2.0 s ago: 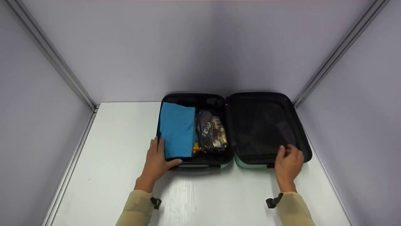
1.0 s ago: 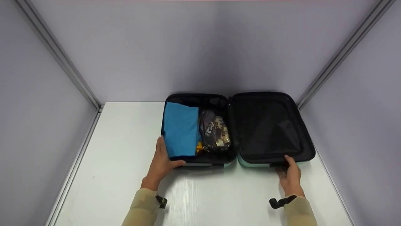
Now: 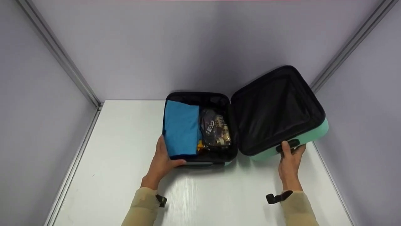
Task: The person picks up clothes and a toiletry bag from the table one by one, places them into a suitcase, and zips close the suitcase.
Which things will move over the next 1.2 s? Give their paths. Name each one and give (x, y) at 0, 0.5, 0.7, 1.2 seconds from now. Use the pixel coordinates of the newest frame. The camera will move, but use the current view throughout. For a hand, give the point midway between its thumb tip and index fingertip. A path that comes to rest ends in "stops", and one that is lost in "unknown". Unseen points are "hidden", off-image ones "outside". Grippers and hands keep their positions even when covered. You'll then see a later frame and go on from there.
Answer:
mint green hard-shell suitcase: (241, 122) (240, 119) (239, 117) (233, 114)
right hand: (292, 137) (284, 134) (282, 132) (267, 130)

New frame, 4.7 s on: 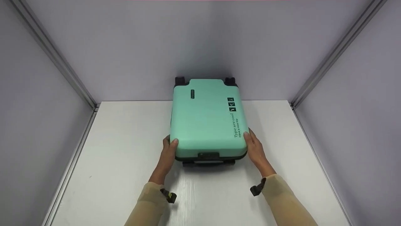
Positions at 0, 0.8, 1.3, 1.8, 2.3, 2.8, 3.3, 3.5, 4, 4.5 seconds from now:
left hand: (172, 136) (187, 140) stops
right hand: (246, 129) (246, 139) (246, 139) (249, 142) (250, 146) (248, 147) (249, 150) (249, 153) (246, 153) (244, 161)

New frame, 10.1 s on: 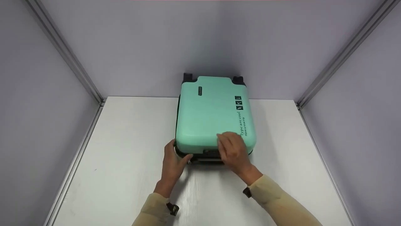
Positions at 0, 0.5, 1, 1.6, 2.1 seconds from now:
left hand: (183, 147) (186, 159) (186, 161) (185, 159) (181, 126)
right hand: (216, 138) (226, 125) unknown

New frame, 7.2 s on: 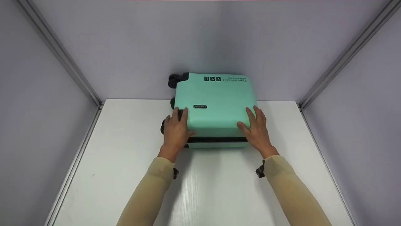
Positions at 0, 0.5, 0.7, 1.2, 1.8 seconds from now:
right hand: (243, 115) (261, 124) (256, 127) (260, 132) (259, 139)

